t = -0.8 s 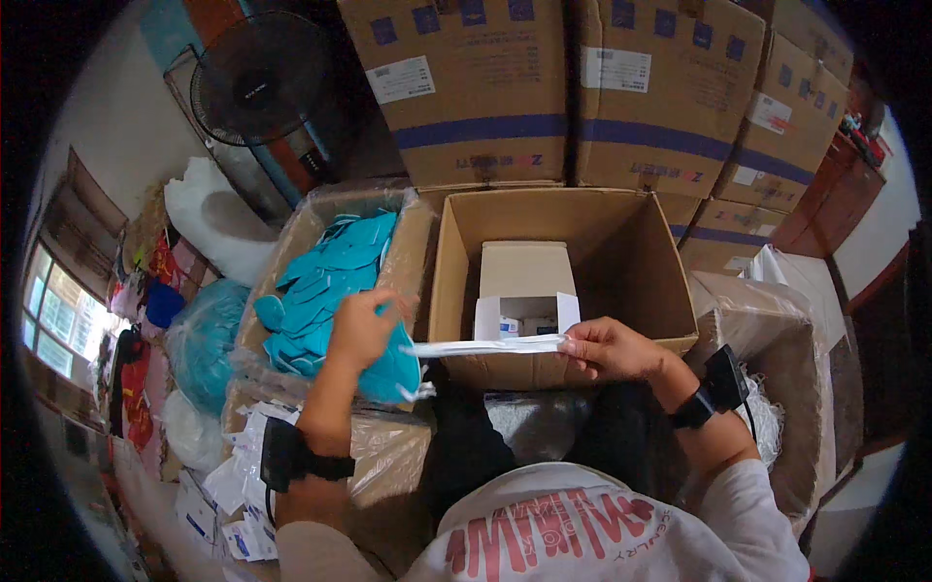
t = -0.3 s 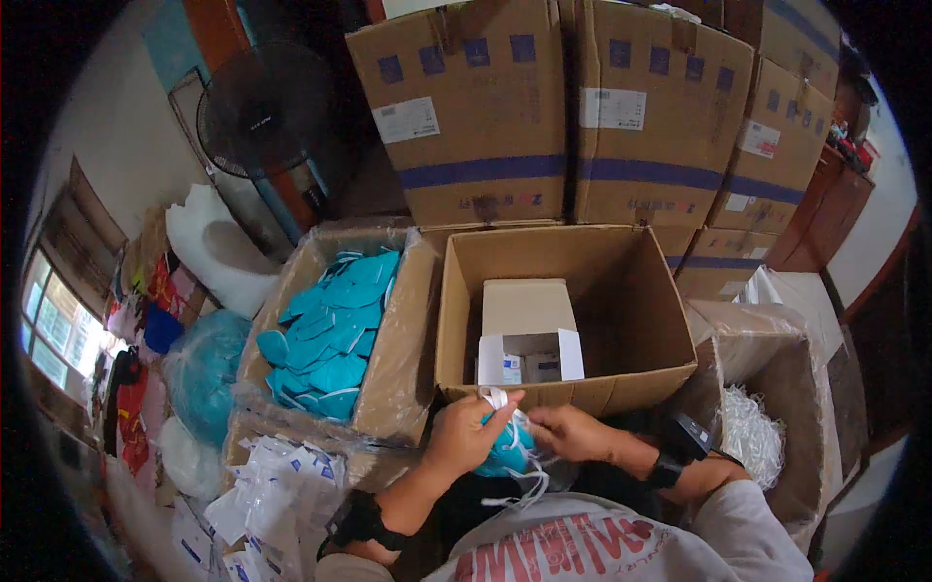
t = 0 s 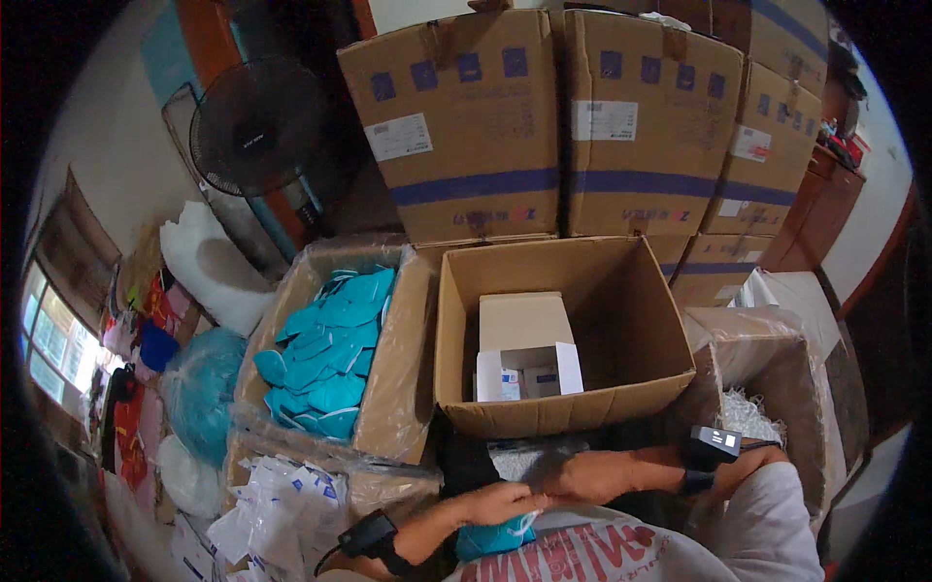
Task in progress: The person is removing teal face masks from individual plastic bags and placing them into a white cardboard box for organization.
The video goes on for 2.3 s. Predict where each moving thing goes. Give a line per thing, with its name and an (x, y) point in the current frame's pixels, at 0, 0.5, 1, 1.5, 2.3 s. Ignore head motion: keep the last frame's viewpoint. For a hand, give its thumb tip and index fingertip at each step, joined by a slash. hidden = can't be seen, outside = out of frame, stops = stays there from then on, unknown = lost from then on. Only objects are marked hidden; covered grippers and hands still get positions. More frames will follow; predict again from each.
teal face masks with white straps: (495, 535) (495, 541) (458, 401) (427, 352) (398, 358)
left hand: (541, 502)/(534, 512) (525, 525)/(521, 525) (420, 318)/(441, 329) (379, 282)/(400, 294) (343, 285)/(368, 295)
right hand: (549, 504)/(555, 498) (634, 469)/(631, 475) (573, 323)/(550, 342) (522, 415)/(495, 445) (523, 439)/(510, 454)

